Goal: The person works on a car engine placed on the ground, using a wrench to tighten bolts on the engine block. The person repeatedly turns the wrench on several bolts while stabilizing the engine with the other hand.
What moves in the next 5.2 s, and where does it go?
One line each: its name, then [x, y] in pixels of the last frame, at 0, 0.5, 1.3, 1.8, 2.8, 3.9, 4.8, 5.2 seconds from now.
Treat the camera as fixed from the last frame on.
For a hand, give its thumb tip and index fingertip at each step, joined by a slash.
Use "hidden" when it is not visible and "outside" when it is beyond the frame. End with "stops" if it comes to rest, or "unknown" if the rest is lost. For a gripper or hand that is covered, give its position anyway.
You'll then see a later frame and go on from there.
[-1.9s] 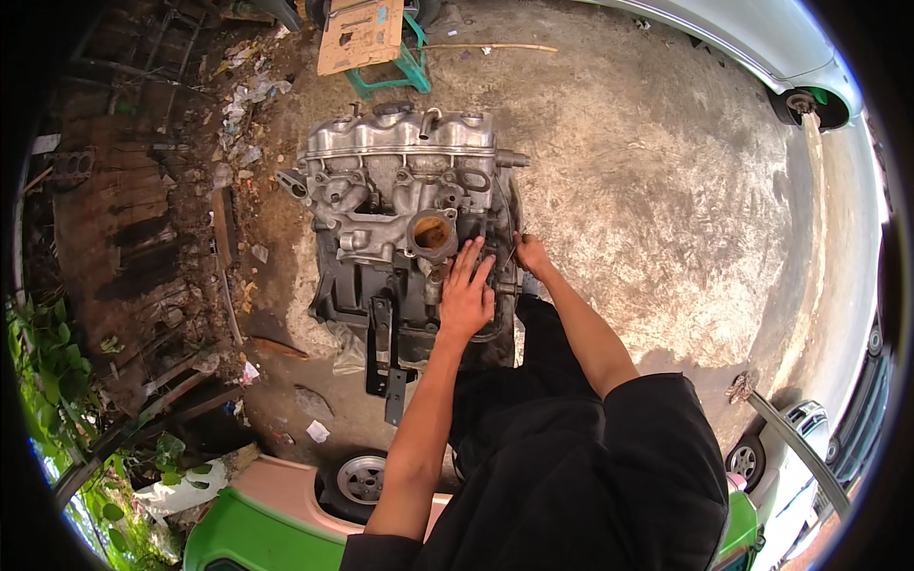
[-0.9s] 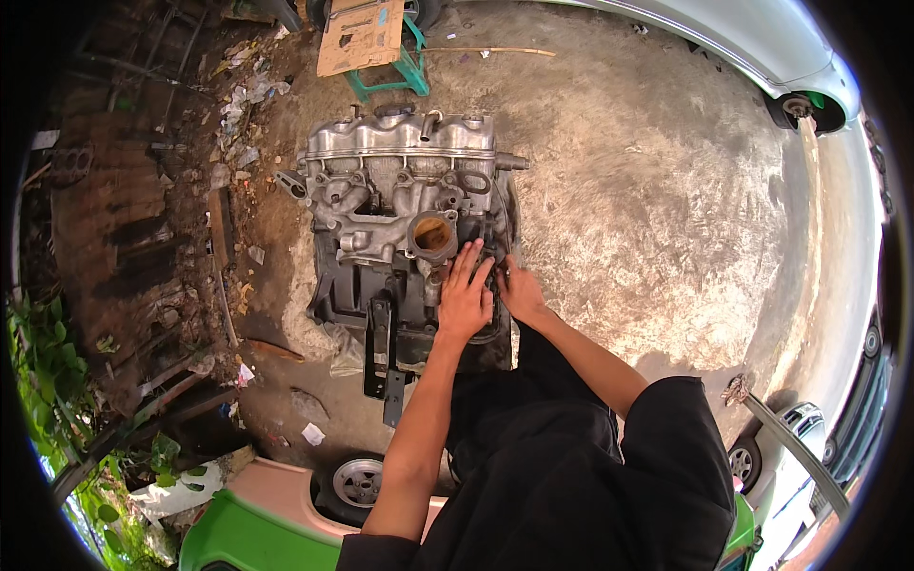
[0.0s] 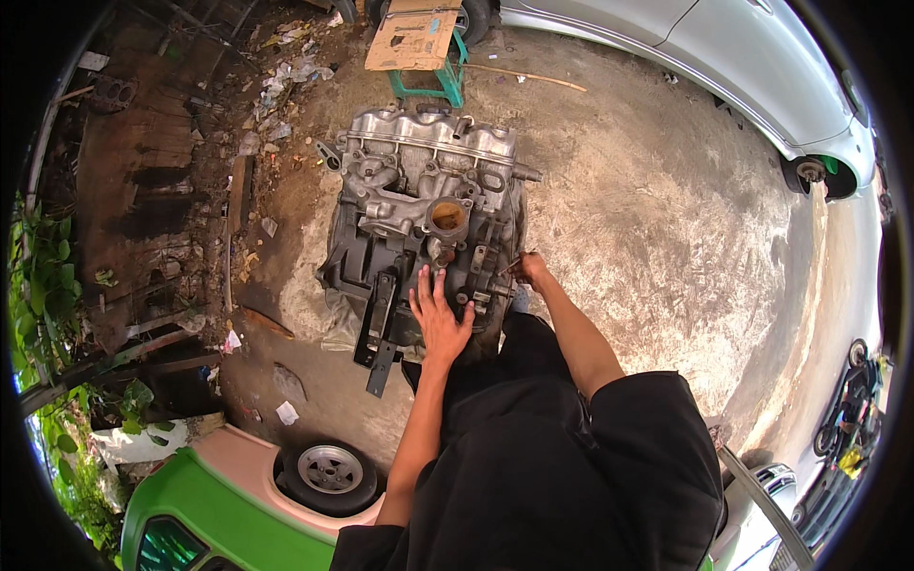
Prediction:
small silver combination wrench: [521, 258] [509, 253] [544, 280] [533, 255] [516, 248] [537, 255] [511, 248] [509, 264]
dark steel bolts: [511, 267] [506, 263] [532, 288] [517, 269] hidden [517, 271] hidden hidden
left hand: [471, 303]/[439, 269] [483, 304]/[429, 266] [453, 286]/[428, 264] [447, 287]/[426, 266] stops
right hand: [520, 250]/[515, 260] [504, 247]/[502, 253] [540, 280]/[541, 281] [530, 250]/[525, 263] [507, 246]/[507, 261] [531, 252]/[525, 266] [502, 245]/[506, 261] [500, 274]/[506, 266]

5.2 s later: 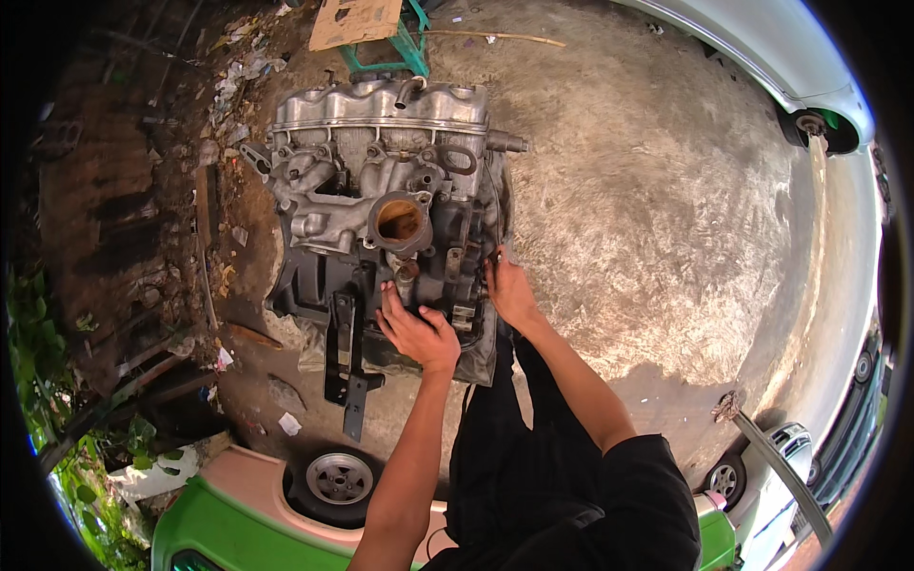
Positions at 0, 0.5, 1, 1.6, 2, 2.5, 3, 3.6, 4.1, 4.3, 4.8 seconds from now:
small silver combination wrench: [497, 254] [545, 256] [504, 234] [495, 233] [494, 256] [531, 271] [517, 239] [503, 226] [498, 226] [494, 251] [526, 273]
dark steel bolts: hidden [520, 272] hidden hidden hidden [516, 276] [499, 261] hidden hidden hidden [515, 272]
right hand: [488, 268]/[494, 257] [533, 256]/[530, 270] [495, 233]/[495, 250] [486, 230]/[499, 239] [486, 269]/[493, 259] [524, 274]/[524, 279] [508, 236]/[510, 247] [493, 232]/[491, 239] [490, 231]/[497, 230] [484, 261]/[494, 253] [521, 277]/[526, 274]

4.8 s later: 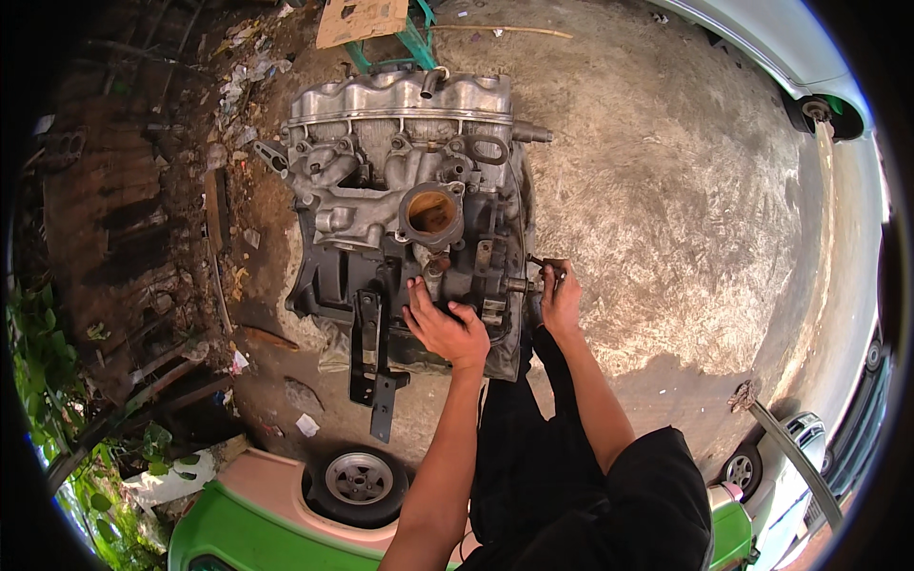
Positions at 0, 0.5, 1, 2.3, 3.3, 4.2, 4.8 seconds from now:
small silver combination wrench: [550, 266] [527, 225] [518, 220] [551, 236] [514, 216] stops
dark steel bolts: [538, 264] [518, 248] hidden [539, 252] hidden hidden hidden
right hand: [545, 269]/[550, 266] [525, 218]/[519, 236] [514, 219]/[522, 230] [546, 226]/[542, 243] [511, 219]/[518, 223] [507, 240]/[508, 241] [505, 241]/[511, 241]

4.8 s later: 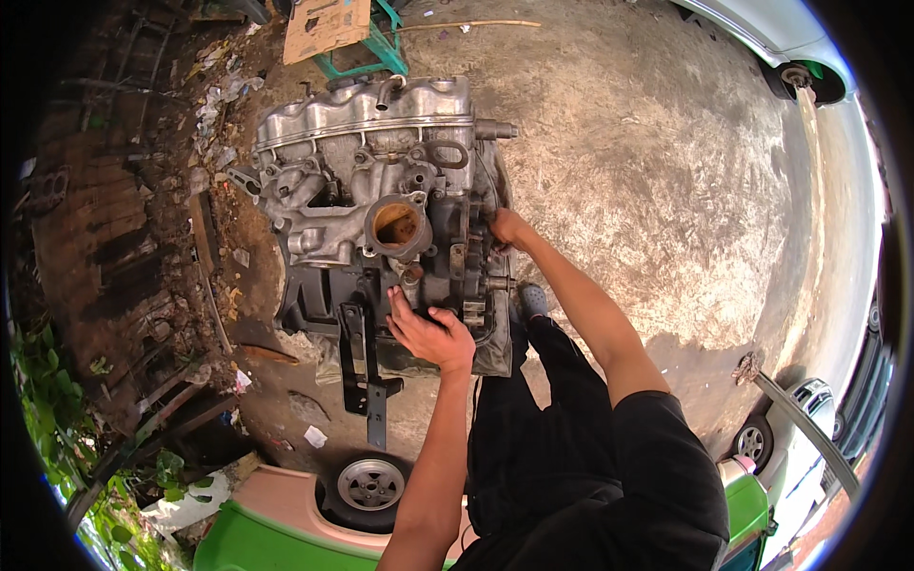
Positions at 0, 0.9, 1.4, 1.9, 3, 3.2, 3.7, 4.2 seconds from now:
small silver combination wrench: [496, 216] [527, 264] [492, 245] [493, 246] [514, 227] [501, 221] [495, 216] [502, 272]
dark steel bolts: hidden [519, 265] hidden hidden [503, 250] [497, 248] [494, 245] [498, 284]
right hand: [487, 237]/[494, 237] [525, 269]/[529, 266] [484, 252]/[493, 256] [485, 254]/[487, 250] [504, 221]/[502, 226] [491, 222]/[492, 230] [483, 219]/[492, 224] [505, 280]/[508, 268]

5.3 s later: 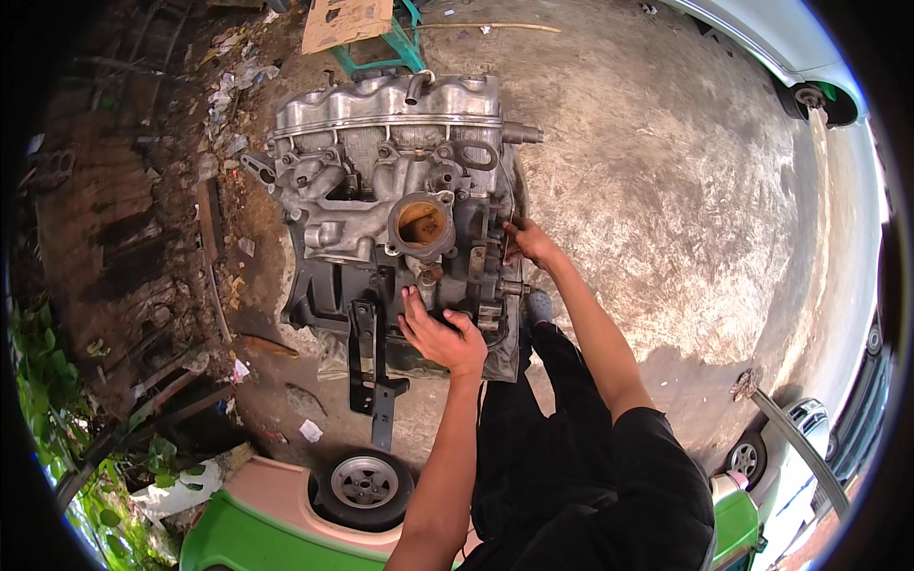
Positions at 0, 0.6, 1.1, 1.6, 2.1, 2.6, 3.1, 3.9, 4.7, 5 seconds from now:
small silver combination wrench: [511, 223] [517, 245] [564, 255] [523, 227] [515, 221] [513, 223] [520, 268] [522, 224] [512, 219] [512, 218]
dark steel bolts: [508, 248] [525, 259] [542, 270] [516, 251] [512, 251] hidden hidden [513, 252] stops
right hand: [503, 222]/[502, 226] [512, 256]/[516, 236] [554, 260]/[556, 259] [518, 219]/[514, 232] [506, 219]/[512, 233] [505, 234]/[511, 230] [518, 274]/[521, 264] [513, 220]/[514, 224] [500, 220]/[506, 222] [501, 222]/[516, 220]

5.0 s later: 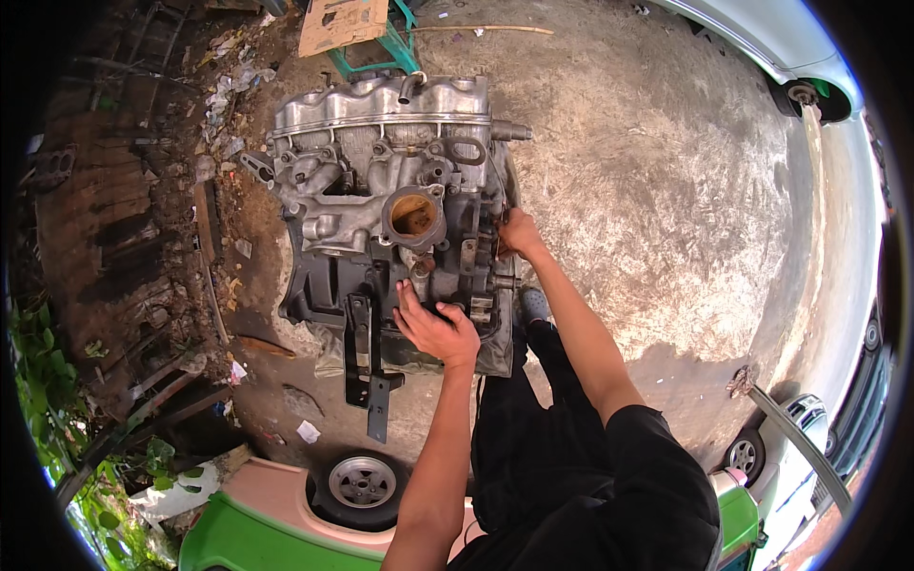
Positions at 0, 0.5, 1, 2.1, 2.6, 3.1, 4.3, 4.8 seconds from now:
small silver combination wrench: [504, 216] [508, 273] [504, 249] [581, 274] [538, 331] [568, 307] outside outside
dark steel bolts: [503, 250] hidden hidden [560, 274] [514, 339] [531, 316] outside outside
left hand: [437, 301]/[406, 283] [435, 304]/[402, 283] [435, 303]/[402, 283] [438, 284]/[407, 263] [503, 346]/[506, 333] [543, 314]/[540, 309] outside outside
right hand: [493, 220]/[508, 218] [507, 278]/[514, 266] [491, 256]/[499, 263] [566, 275]/[556, 283] [526, 340]/[522, 342] [553, 317]/[553, 315] outside outside

